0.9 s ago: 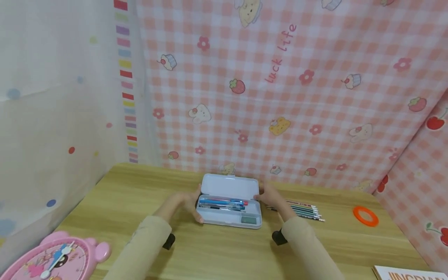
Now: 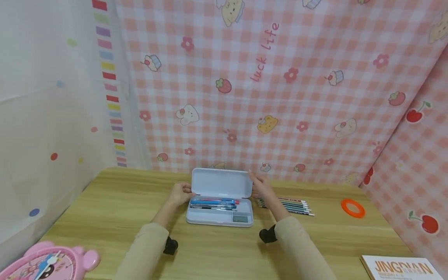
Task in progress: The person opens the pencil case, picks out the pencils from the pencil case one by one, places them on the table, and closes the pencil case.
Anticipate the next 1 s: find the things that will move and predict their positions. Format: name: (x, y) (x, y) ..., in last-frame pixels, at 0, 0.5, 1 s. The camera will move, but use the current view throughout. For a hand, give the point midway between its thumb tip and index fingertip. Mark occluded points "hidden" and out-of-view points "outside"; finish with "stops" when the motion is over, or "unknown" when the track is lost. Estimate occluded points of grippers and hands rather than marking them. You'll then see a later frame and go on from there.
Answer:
right hand: (246, 173) (247, 179) (247, 190)

